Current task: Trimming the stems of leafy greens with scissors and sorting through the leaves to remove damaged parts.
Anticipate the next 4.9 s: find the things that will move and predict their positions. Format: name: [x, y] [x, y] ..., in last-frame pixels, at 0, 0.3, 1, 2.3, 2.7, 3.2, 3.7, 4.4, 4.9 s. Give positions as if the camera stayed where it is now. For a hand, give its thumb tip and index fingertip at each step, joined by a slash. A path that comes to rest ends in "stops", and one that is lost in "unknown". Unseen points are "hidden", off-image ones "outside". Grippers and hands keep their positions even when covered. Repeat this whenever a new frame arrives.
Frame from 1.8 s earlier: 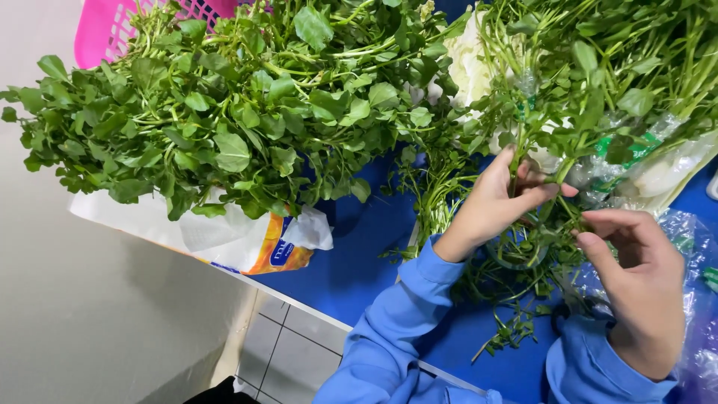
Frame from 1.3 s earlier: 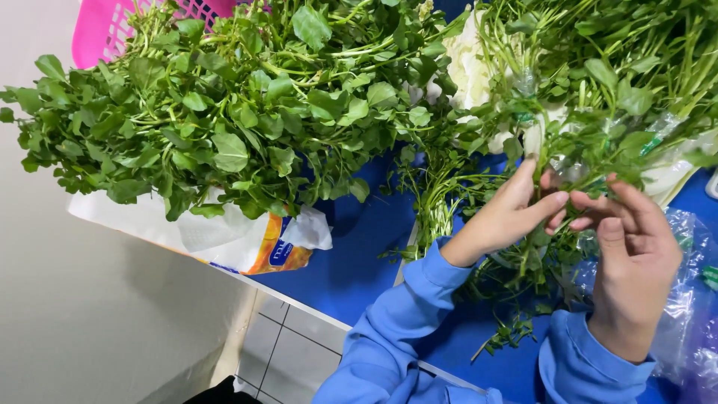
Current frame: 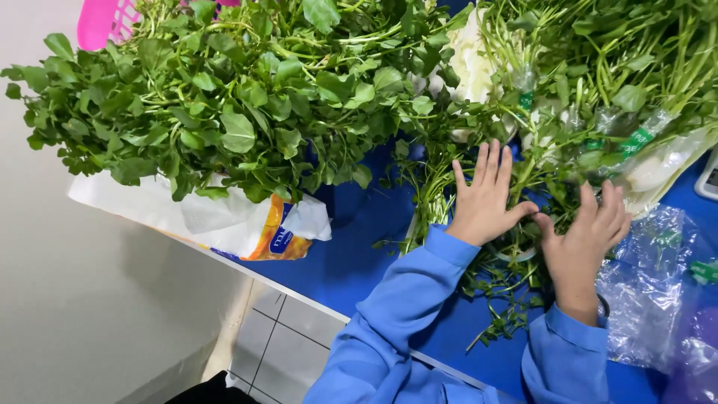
left hand: [538, 207]/[508, 149] [533, 215]/[509, 155] [532, 216]/[507, 155] [515, 212]/[514, 176] [520, 210]/[521, 184] [519, 204]/[516, 194] [519, 203]/[512, 204] [525, 205]/[518, 207] [514, 188]/[520, 196]
right hand: [535, 214]/[581, 189] [522, 220]/[569, 188] [523, 216]/[571, 177] [550, 211]/[557, 203] [520, 217]/[526, 214] [518, 217]/[521, 212] [518, 219]/[525, 215] [525, 215]/[536, 207] [572, 215]/[578, 205]

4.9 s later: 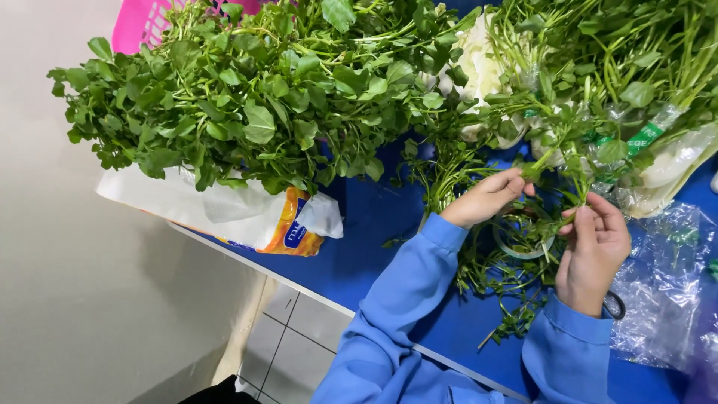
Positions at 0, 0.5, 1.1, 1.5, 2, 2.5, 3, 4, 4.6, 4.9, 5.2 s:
bunch of watercress stems: [541, 160] [480, 121] [549, 160] [502, 132] [502, 134] [498, 135] [517, 143] [512, 140] [509, 136] [528, 151] [526, 151]
leafy watercress sprig: hidden hidden hidden hidden [485, 217] [509, 212] [617, 230] [616, 174] [632, 168] [623, 167] [628, 174]
left hand: [523, 180]/[529, 189] [473, 147]/[483, 163] [543, 188]/[551, 188] [493, 157]/[508, 163] [491, 157]/[500, 152] [487, 157]/[505, 160] [506, 166]/[526, 170] [536, 182]/[499, 151] [529, 176]/[495, 148] [539, 209]/[544, 173] [532, 216]/[526, 154]
right hand: [582, 205]/[588, 196] [627, 217]/[633, 212] [547, 206]/[553, 192] [530, 234]/[527, 238] [474, 240]/[487, 243] [495, 233]/[498, 233] [664, 222]/[654, 213] [586, 184]/[583, 182] [588, 189]/[596, 190] [589, 180]/[601, 186] [610, 180]/[615, 183]

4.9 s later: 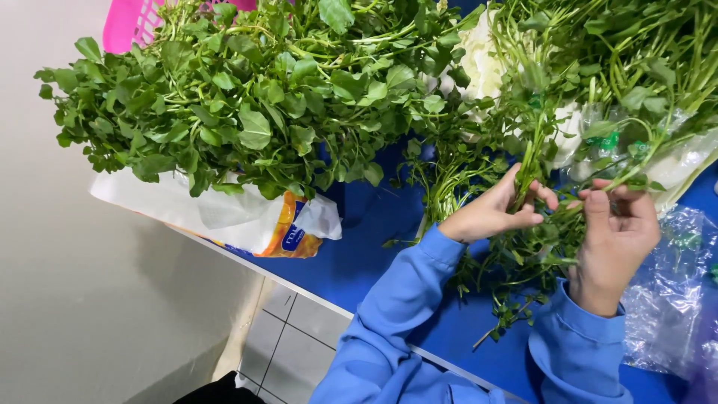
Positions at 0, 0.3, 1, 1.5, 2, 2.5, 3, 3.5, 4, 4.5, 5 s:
bunch of watercress stems: [532, 155] [529, 154] [543, 148] [507, 123] [502, 133] [521, 135] [542, 164] [533, 156] [521, 146] [491, 141] [479, 136]
leafy watercress sprig: [630, 174] [635, 181] [589, 158] [549, 180] [537, 176] [651, 207] [600, 177] [619, 195] [558, 180] [534, 166] [519, 161]
left hand: [543, 215]/[547, 177] [535, 221]/[529, 156] [548, 218]/[535, 184] [524, 176]/[510, 165] [521, 179]/[516, 167] [533, 179]/[514, 164] [572, 241]/[569, 188] [559, 228]/[552, 198] [550, 199]/[524, 159] [525, 180]/[499, 175] [520, 171]/[488, 170]
right hand: [595, 186]/[607, 192] [616, 187]/[621, 190] [556, 204]/[576, 173] [551, 225]/[555, 197] [534, 221]/[528, 197] [657, 216]/[668, 204] [582, 197]/[596, 180] [626, 191]/[629, 182] [566, 196]/[568, 189] [529, 208]/[539, 200] [533, 198]/[539, 194]

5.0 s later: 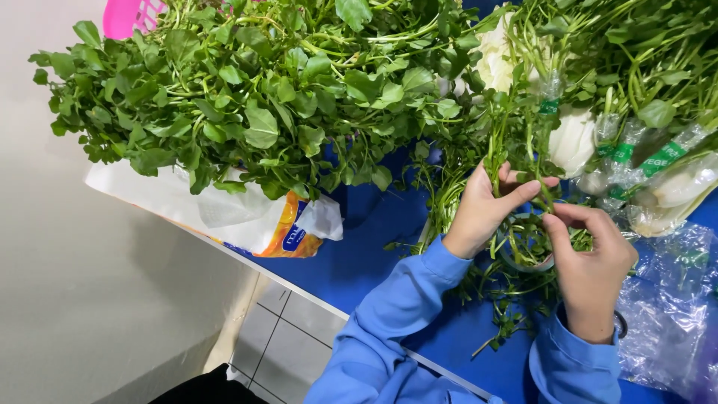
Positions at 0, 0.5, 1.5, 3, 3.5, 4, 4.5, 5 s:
bunch of watercress stems: [496, 146] [508, 152] [496, 142] [502, 147] [543, 178] [537, 175] stops
thin watercress sprig: hidden hidden hidden [660, 268] [639, 218] [641, 205] [633, 210] [631, 190]
left hand: [538, 185]/[503, 182] [547, 191]/[531, 172] [507, 171]/[505, 166] [523, 176]/[495, 151] [572, 209]/[572, 220] [562, 197]/[563, 219] [574, 216]/[574, 218] [568, 214]/[555, 201]
right hand: [548, 213]/[555, 209] [562, 212]/[560, 215] [684, 235]/[709, 238] outside/[708, 266] [647, 209]/[642, 211] [599, 215]/[623, 212] [577, 207]/[583, 212] [581, 206]/[590, 206]

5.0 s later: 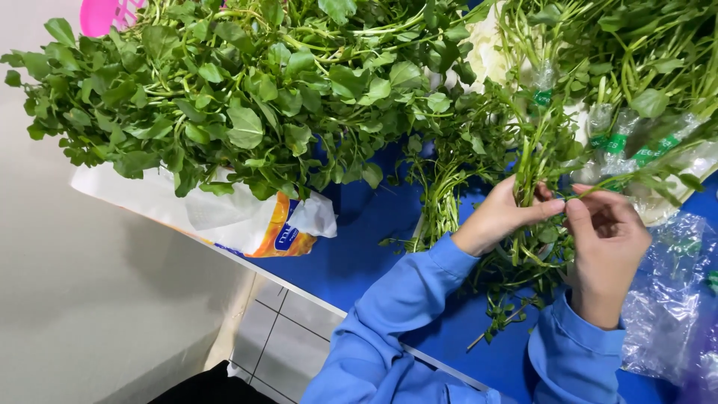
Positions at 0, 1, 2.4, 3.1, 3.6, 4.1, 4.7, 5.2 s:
bunch of watercress stems: [530, 166] [532, 168] [468, 135] [451, 130] [468, 134] [504, 151] [521, 161] [515, 164]
thin watercress sprig: [623, 180] [601, 172] hidden hidden hidden hidden hidden hidden
curved branching watercress sprig: hidden hidden hidden [527, 213] [610, 226] [629, 247] [617, 188] [605, 181]
left hand: [560, 205]/[547, 192] [561, 203]/[567, 195] [485, 148]/[496, 165] [466, 138]/[475, 156] [489, 151]/[497, 168] [525, 176]/[526, 191] [562, 217]/[549, 189] [556, 207]/[551, 185]
right hand: [573, 198]/[582, 197] [559, 208]/[558, 198] [458, 228]/[454, 221] [533, 201]/[570, 171] [570, 253]/[658, 209] [670, 243]/[656, 218] [583, 207]/[622, 180] [563, 222]/[612, 181]

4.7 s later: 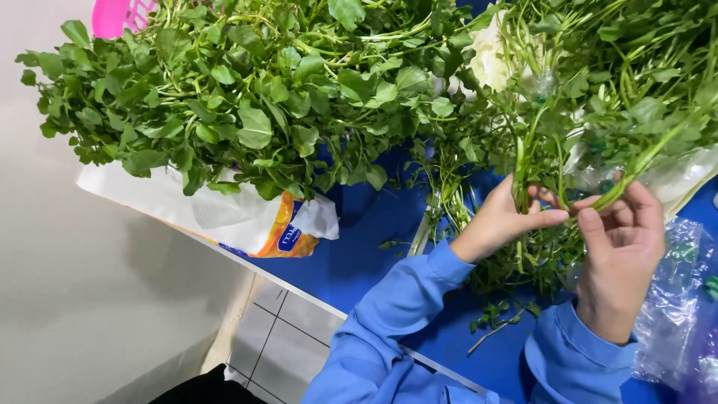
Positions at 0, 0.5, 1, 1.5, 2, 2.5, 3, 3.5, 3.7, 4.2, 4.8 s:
bunch of watercress stems: [523, 163] [517, 166] [546, 172] [545, 167] [509, 146] [516, 151] [525, 165] [511, 149] [535, 164] [510, 147] [477, 137]
curved branching watercress sprig: [617, 189] [605, 182] [641, 212] [572, 167] hidden hidden hidden hidden hidden hidden hidden
left hand: [563, 217]/[551, 191] [557, 207]/[552, 186] [558, 211]/[567, 200] [553, 198]/[557, 201] [516, 168]/[535, 190] [518, 178]/[530, 186] [528, 186]/[529, 200] [518, 172]/[526, 193] [536, 187]/[552, 184] [513, 168]/[522, 183] [485, 153]/[504, 161]
right hand: [584, 208]/[622, 181] [564, 222]/[612, 182] [591, 226]/[663, 205] [581, 207]/[585, 193] [548, 240]/[551, 236] [537, 221]/[535, 190] [574, 208]/[569, 207] [578, 210]/[581, 215] [558, 211]/[582, 205] [607, 225]/[597, 212] [533, 244]/[534, 235]

